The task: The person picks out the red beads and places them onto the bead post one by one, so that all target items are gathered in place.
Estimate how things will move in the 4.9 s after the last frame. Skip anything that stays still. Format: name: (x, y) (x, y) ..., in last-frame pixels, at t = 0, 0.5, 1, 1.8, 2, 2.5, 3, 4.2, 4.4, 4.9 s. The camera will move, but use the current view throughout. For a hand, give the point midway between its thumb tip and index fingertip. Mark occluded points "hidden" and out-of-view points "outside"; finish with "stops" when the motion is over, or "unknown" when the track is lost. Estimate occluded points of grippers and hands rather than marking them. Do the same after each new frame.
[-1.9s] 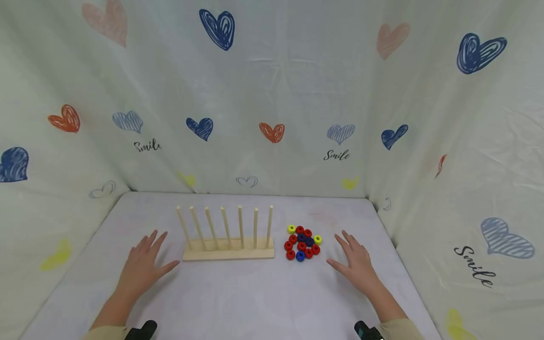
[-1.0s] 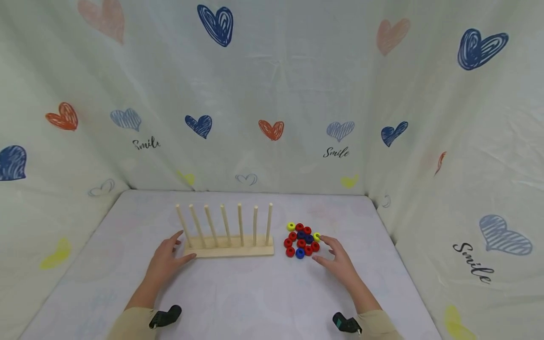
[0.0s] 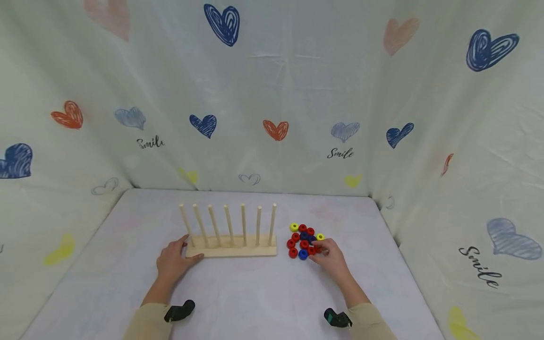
red bead: (312, 251) (311, 250) (312, 250) (312, 250) (312, 250) (312, 247) (310, 244) (300, 227) (299, 224) (296, 218)
right hand: (309, 252) (309, 254) (308, 253) (308, 253) (308, 254) (307, 250) (305, 246) (296, 229) (295, 225) (292, 220)

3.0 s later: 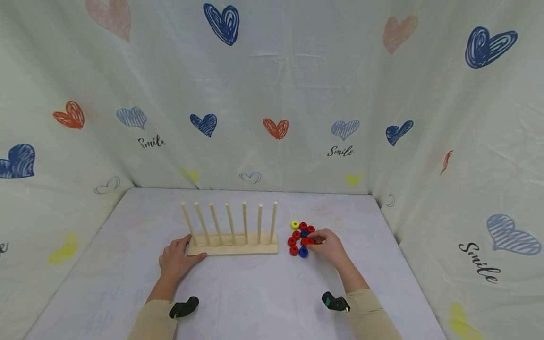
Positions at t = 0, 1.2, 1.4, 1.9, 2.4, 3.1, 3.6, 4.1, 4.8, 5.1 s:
red bead: (310, 242) (301, 225) (300, 222) (297, 216) (293, 211) (286, 204) (282, 201) (279, 200) stops
right hand: (305, 244) (297, 227) (295, 223) (293, 218) (288, 213) (281, 206) (276, 202) (273, 201) stops

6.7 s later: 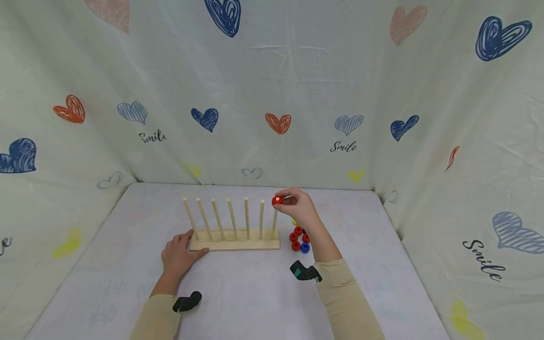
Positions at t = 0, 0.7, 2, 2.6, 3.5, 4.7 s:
red bead: (278, 201) (276, 206) (272, 237) stops
right hand: (272, 202) (272, 205) (284, 217) (289, 225) (291, 239) (291, 246)

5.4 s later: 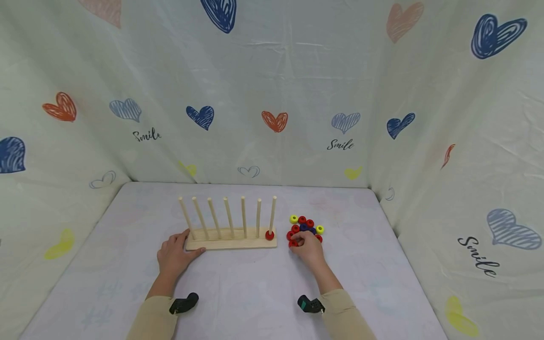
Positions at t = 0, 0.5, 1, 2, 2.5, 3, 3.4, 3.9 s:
red bead: (293, 244) (293, 244) (293, 244) (294, 241) (294, 237) (294, 232) (293, 225) (293, 219)
right hand: (288, 247) (288, 248) (288, 248) (288, 246) (288, 239) (288, 233) (289, 226) (289, 220)

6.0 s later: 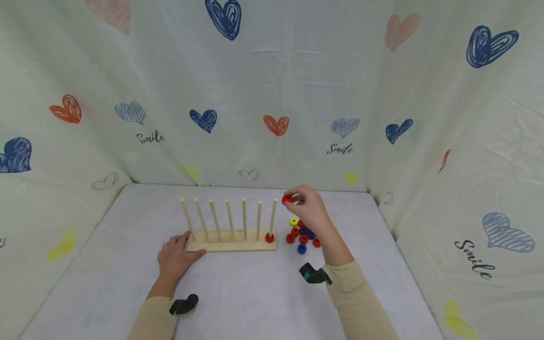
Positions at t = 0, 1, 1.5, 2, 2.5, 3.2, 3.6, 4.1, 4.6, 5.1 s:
red bead: (287, 200) (280, 198) (278, 198) (277, 197) (275, 200) (275, 201) (275, 201) (275, 201) (275, 203) (270, 233)
right hand: (282, 200) (274, 199) (272, 199) (271, 199) (270, 200) stops

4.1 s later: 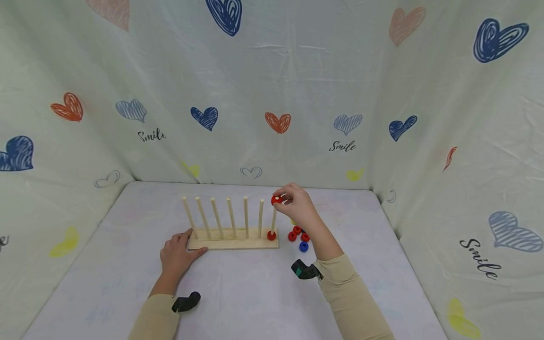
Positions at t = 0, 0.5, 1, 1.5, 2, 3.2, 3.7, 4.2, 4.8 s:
red bead: (276, 199) (277, 201) (272, 232) stops
right hand: (270, 202) (270, 203) (272, 202) (277, 204) (283, 210) (291, 225) (291, 231) (290, 234) (290, 236)

